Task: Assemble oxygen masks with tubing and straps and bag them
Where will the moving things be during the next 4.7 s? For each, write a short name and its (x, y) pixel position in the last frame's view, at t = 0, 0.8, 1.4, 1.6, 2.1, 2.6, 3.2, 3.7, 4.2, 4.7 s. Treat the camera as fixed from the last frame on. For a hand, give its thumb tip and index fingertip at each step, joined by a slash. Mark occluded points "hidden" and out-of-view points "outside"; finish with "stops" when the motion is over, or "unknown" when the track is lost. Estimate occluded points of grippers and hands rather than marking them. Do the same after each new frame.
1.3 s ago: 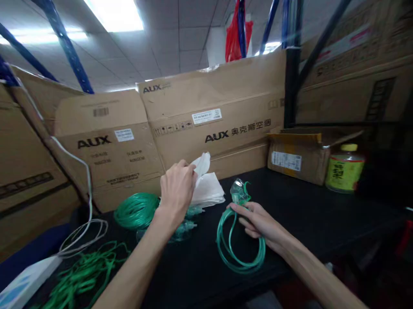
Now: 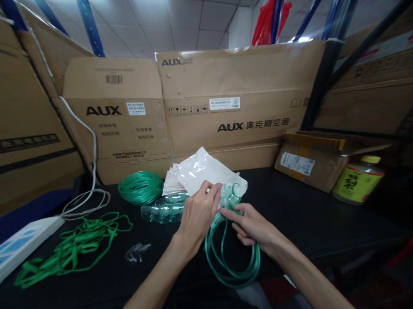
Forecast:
white and clear packaging pouch: (208, 174) (230, 183) (242, 194) (236, 193) (240, 197) (247, 197) (236, 202) (258, 191) (261, 203) (268, 203)
oxygen mask with coiled green tubing: (232, 236) (239, 238) (243, 239) (245, 236) (253, 232) (263, 224) (256, 227) (260, 205) (266, 211) (268, 206)
left hand: (218, 193)/(222, 187) (236, 223)/(245, 216) (227, 220)/(235, 216) (227, 219)/(234, 213) (234, 222)/(241, 219) (251, 230)/(257, 223) (259, 233)/(257, 227) (268, 237)/(270, 224) (264, 234)/(266, 225) (298, 249)/(298, 242)
right hand: (217, 208)/(231, 217) (224, 205)/(232, 211) (236, 210)/(239, 219) (248, 218)/(244, 220) (258, 227)/(254, 222) (270, 226)/(274, 217) (269, 229)/(264, 235) (272, 229)/(273, 226) (279, 229)/(277, 225) (272, 241)/(285, 238)

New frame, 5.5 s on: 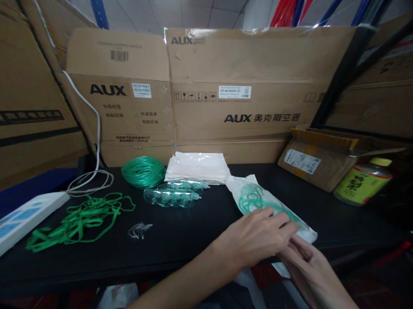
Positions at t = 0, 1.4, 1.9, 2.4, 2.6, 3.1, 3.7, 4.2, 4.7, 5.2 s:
white and clear packaging pouch: (268, 206) (283, 219) (298, 241) (280, 228) (271, 224) (258, 190) (250, 178) (247, 177) (245, 175) (242, 177)
oxygen mask with coiled green tubing: (265, 205) (273, 214) (296, 234) (282, 223) (271, 219) (255, 187) (243, 175) (239, 174) (241, 172) (239, 176)
left hand: (288, 235)/(290, 232) (312, 263)/(318, 246) (285, 241)/(275, 224) (298, 263)/(261, 205) (296, 260)/(263, 205) (237, 236)/(241, 238) (242, 243)/(245, 248) (242, 246)/(244, 248) (244, 247)/(246, 248) (185, 196)/(191, 196)

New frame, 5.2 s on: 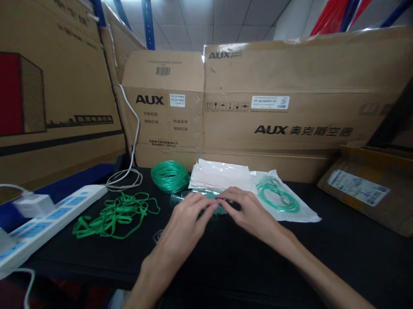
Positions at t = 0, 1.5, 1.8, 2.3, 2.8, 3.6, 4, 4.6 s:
clear green oxygen mask: (214, 206) (233, 230) (229, 249) (229, 251) (229, 252) (227, 245) (222, 247) (223, 247)
metal nose clip strip: hidden hidden hidden hidden (187, 238) (209, 237) (208, 236) (210, 244)
left hand: (214, 208)/(219, 209) (185, 205)/(190, 197) (172, 232)/(175, 225) (180, 232)/(180, 237) (186, 234)/(190, 233) (204, 238)/(204, 242) (203, 237)/(205, 239) (206, 248)/(213, 236)
right hand: (218, 201)/(213, 201) (234, 228)/(231, 230) (232, 249)/(227, 250) (230, 249)/(226, 249) (229, 249)/(226, 248) (218, 240)/(217, 240) (214, 246)/(211, 244) (214, 247)/(211, 248)

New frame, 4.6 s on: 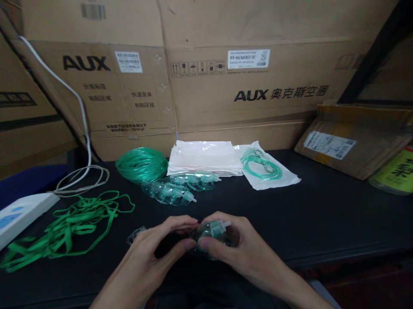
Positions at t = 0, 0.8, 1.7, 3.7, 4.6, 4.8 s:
clear green oxygen mask: (210, 235) (209, 237) (209, 237) (207, 227) (205, 245) (204, 248)
metal nose clip strip: (195, 235) (193, 238) (193, 245) (197, 222) (198, 225) (199, 228)
right hand: (198, 241)/(197, 240) (200, 234)/(203, 234) (200, 233)/(203, 236) (209, 224)/(202, 213) (207, 231)/(201, 226) (208, 233)/(203, 227)

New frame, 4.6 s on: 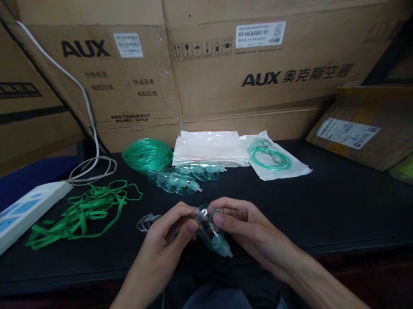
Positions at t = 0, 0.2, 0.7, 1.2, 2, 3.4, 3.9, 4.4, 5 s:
clear green oxygen mask: (211, 232) (210, 235) (207, 232) (213, 234) (207, 224) (211, 223) (210, 224) (210, 228) (210, 237)
metal nose clip strip: (204, 213) (204, 216) (205, 213) (205, 218) (203, 210) (207, 215) (206, 217) (205, 221) (202, 225)
left hand: (198, 219)/(202, 229) (198, 218)/(203, 227) (201, 212)/(205, 208) (204, 221)/(203, 216) (200, 208)/(200, 216) (202, 223)/(197, 219) (199, 226)/(193, 226) (200, 230)/(192, 234) (197, 226)/(190, 238)
right hand: (213, 219)/(206, 214) (214, 221)/(208, 215) (211, 219)/(204, 230) (209, 219)/(205, 232) (212, 212)/(205, 225) (210, 218)/(202, 219) (209, 219)/(200, 221) (208, 224)/(201, 227) (206, 223)/(201, 234)

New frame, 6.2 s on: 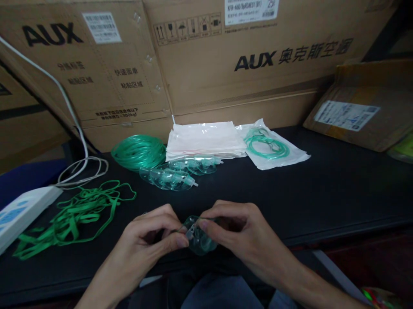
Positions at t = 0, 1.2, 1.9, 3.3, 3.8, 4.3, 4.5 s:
clear green oxygen mask: (199, 235) (198, 238) (200, 232) (206, 231) (210, 246) (198, 224) (196, 219)
metal nose clip strip: (192, 228) (193, 220) (195, 219) (199, 217) (195, 240) (195, 220) (195, 217)
left hand: (191, 234)/(184, 250) (183, 217)/(181, 244) (185, 215)/(179, 243) (192, 217)/(190, 240) (186, 219)/(191, 207) (176, 223)/(181, 221) (178, 222)/(179, 219)
right hand: (197, 223)/(192, 232) (199, 222)/(191, 224) (198, 224)/(194, 225) (206, 208)/(207, 223) (207, 220)/(213, 228) (216, 215)/(202, 195) (202, 240)/(193, 211)

